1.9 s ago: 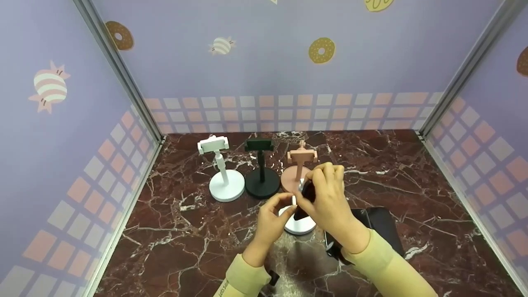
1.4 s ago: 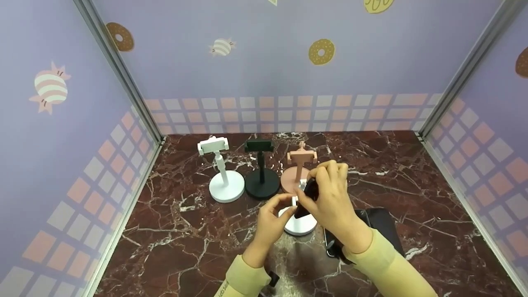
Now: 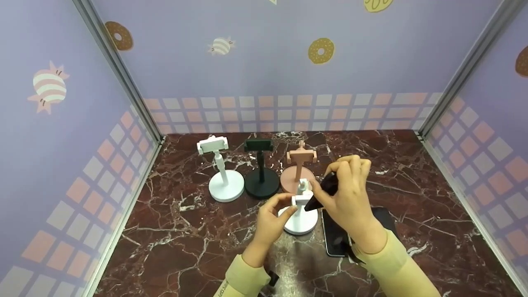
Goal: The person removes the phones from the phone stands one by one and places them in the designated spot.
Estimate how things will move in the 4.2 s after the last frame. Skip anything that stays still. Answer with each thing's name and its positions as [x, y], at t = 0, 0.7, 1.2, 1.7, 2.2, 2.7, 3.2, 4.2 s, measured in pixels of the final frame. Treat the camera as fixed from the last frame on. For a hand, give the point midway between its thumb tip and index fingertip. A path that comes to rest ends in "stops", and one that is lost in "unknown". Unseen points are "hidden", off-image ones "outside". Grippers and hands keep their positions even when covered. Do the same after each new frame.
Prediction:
black smartphone: [323, 191] [330, 191] [332, 195] [336, 198] [341, 199] [347, 203] [356, 212] [387, 223]
white phone stand: [301, 210] [302, 209] [302, 209] [302, 210] [303, 210] [303, 210] [303, 209] [311, 202]
left hand: [294, 198] [293, 198] [293, 199] [294, 201] [294, 190] [296, 187] [297, 187] [304, 178]
right hand: [317, 174] [326, 174] [328, 178] [331, 180] [334, 183] [340, 187] [354, 192] [385, 197]

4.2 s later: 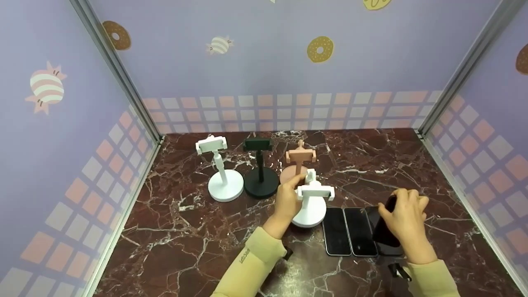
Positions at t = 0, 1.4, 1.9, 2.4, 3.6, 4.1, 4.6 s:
black smartphone: [387, 223] [411, 229] [407, 230] stops
white phone stand: [310, 201] [342, 177] [343, 172] stops
left hand: [303, 178] [337, 154] stops
right hand: [384, 196] [399, 205] [394, 205] [390, 205] [385, 204] stops

